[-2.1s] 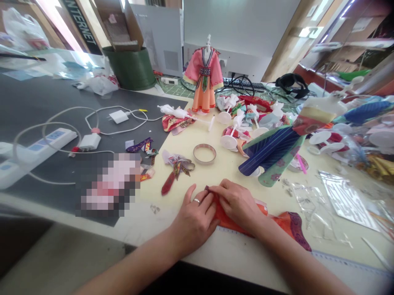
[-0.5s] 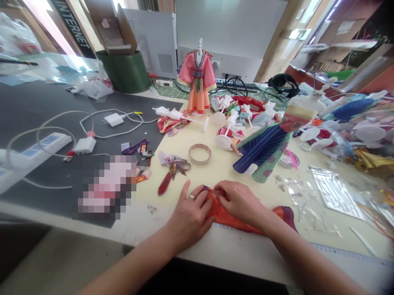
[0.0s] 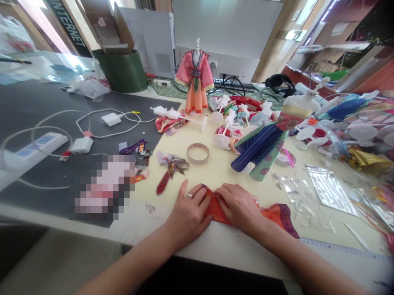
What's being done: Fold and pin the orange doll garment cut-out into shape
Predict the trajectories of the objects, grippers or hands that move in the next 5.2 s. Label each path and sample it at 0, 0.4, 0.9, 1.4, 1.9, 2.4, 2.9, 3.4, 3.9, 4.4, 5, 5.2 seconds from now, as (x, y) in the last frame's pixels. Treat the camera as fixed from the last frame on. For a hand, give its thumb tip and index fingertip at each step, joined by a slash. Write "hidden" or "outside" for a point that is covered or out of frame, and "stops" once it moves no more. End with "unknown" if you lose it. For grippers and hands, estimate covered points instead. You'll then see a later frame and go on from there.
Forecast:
orange fabric doll garment with purple cuffs: (225, 215) (226, 214) (226, 213) (227, 211) (231, 210) (242, 212) (234, 219) (231, 220) (232, 211) (232, 211) (233, 206) (232, 207)
right hand: (222, 196)/(216, 197) (222, 199)/(214, 197) (219, 202)/(214, 198) (223, 205)/(218, 202) (231, 212)/(224, 205) (258, 229)/(249, 222) (244, 211)/(239, 208) (236, 203)/(234, 205) (242, 198)/(235, 195) (234, 191)/(228, 194) (239, 191)/(235, 193) (237, 191)/(233, 194)

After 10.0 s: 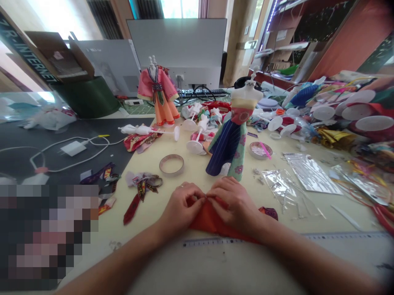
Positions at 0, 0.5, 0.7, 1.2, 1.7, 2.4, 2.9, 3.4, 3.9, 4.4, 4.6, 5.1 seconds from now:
orange fabric doll garment with purple cuffs: (211, 220) (211, 219) (211, 219) (212, 219) (224, 217) (222, 219) (220, 219) (215, 221) (217, 220) stops
left hand: (204, 197)/(204, 204) (204, 199)/(205, 205) (205, 199)/(206, 205) (204, 198)/(205, 205) (203, 199)/(205, 203) (204, 200)/(205, 205) (202, 200)/(205, 205) (204, 203)/(207, 201) (203, 204)/(208, 202) (211, 214)/(215, 213) stops
right hand: (212, 196)/(208, 200) (212, 196)/(209, 201) (213, 196)/(209, 201) (217, 194)/(216, 200) (266, 155)/(263, 158) (268, 147)/(266, 152) (224, 195)/(217, 193) (219, 201)/(215, 204) (222, 199)/(219, 203) (219, 196)/(222, 202) stops

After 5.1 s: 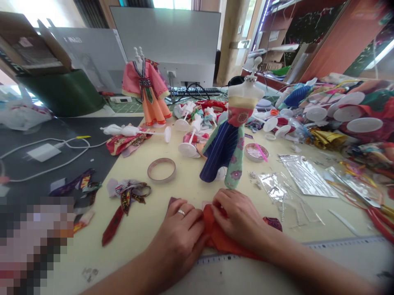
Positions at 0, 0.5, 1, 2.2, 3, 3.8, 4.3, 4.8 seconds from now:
orange fabric doll garment with purple cuffs: (215, 233) (215, 231) (215, 231) (216, 230) (216, 230) (219, 230) (219, 233) (221, 245)
left hand: (207, 230)/(209, 229) (206, 230)/(210, 227) (206, 229)/(210, 219) (207, 230)/(211, 213) (208, 232)/(211, 213) (208, 231)/(213, 214) (211, 236)/(214, 215) (204, 242)/(210, 226)
right hand: (217, 205)/(218, 211) (217, 204)/(217, 209) (217, 205)/(215, 210) (216, 203)/(212, 208) (217, 203)/(213, 208) (219, 202)/(215, 205) (218, 217)/(213, 216) (221, 225)/(217, 224)

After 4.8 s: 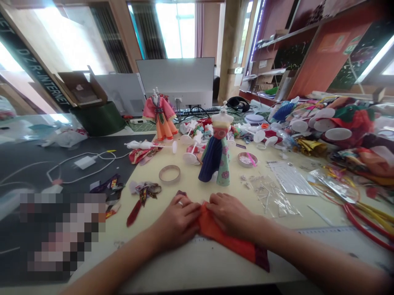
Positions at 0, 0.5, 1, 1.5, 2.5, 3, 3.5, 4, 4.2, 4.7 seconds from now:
left hand: (199, 223)/(205, 213) (200, 201)/(201, 205) (200, 198)/(201, 201) (201, 199)/(201, 204) (201, 198)/(202, 202) (201, 199)/(201, 202) (202, 198)/(201, 202) (202, 197)/(204, 200) (200, 194)/(204, 194) (201, 200)/(201, 204)

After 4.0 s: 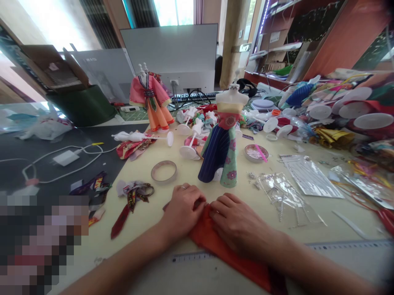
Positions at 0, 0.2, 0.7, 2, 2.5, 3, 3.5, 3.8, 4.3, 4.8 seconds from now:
orange fabric doll garment with purple cuffs: (212, 236) (212, 235) (212, 236) (214, 236) (218, 235) (219, 234) stops
right hand: (216, 223)/(215, 225) (217, 222)/(217, 226) (217, 222)/(216, 225) (217, 218)/(214, 221) (220, 203)/(216, 203) (219, 207)/(213, 205) (219, 207)/(216, 208) (220, 205)/(218, 209) (216, 206)/(222, 216) (216, 208)/(220, 217)

